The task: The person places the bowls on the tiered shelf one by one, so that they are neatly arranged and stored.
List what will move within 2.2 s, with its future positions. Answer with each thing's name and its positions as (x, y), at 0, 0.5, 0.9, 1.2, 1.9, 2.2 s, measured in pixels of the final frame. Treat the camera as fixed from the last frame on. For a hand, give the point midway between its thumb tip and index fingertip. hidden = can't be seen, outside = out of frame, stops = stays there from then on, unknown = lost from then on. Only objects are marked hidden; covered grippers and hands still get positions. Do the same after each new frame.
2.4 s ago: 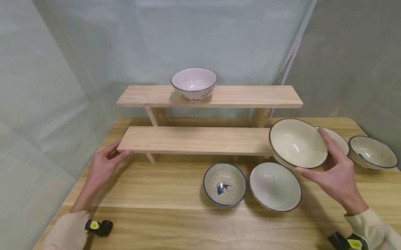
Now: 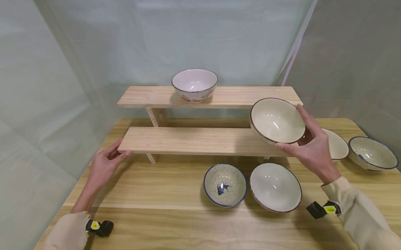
cream bowl with brown rim and red pattern: (278, 123) (272, 118) (267, 114) (264, 111) (257, 105) (255, 103)
right hand: (282, 125) (277, 121) (272, 116) (269, 113) (260, 105) (259, 103)

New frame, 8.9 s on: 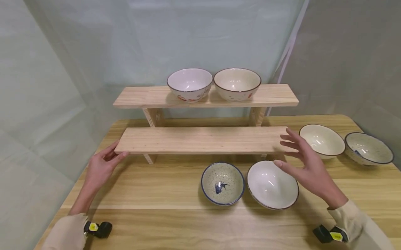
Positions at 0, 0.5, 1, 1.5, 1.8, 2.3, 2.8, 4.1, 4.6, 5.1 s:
right hand: (275, 145) (279, 160) (278, 172) (274, 184) (274, 186) (273, 188) (274, 188) (272, 188) (273, 186) (275, 185)

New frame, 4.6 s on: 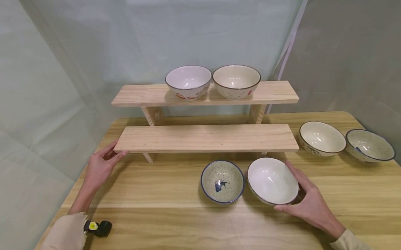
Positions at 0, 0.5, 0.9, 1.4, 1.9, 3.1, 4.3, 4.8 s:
white bowl with thin dark rim: (273, 182) (274, 180) (275, 178) (277, 175) (280, 169) (287, 150) (291, 137) (293, 132)
right hand: (273, 185) (276, 183) (278, 180) (280, 178) (284, 173) (292, 154) (296, 140) (298, 136)

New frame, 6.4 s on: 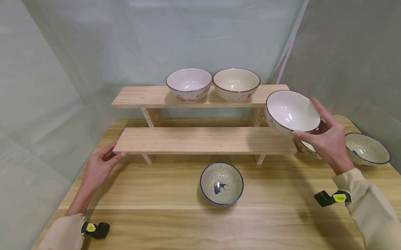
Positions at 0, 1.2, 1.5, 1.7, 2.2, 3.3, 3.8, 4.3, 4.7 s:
white bowl with thin dark rim: (292, 114) (291, 101) (291, 97) (291, 94) (290, 90) (286, 85) stops
right hand: (298, 115) (297, 101) (297, 98) (296, 95) (295, 90) (291, 83) (292, 81) stops

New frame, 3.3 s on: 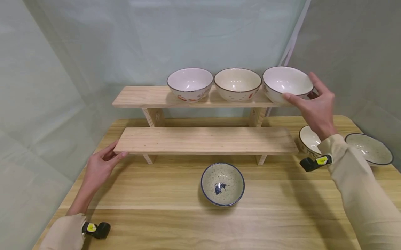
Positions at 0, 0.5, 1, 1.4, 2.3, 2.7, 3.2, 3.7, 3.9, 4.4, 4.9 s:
right hand: (293, 83) (294, 81) (293, 79) (293, 78) (302, 89) (301, 107) (287, 127) (276, 144) (270, 150) (257, 161) (249, 168)

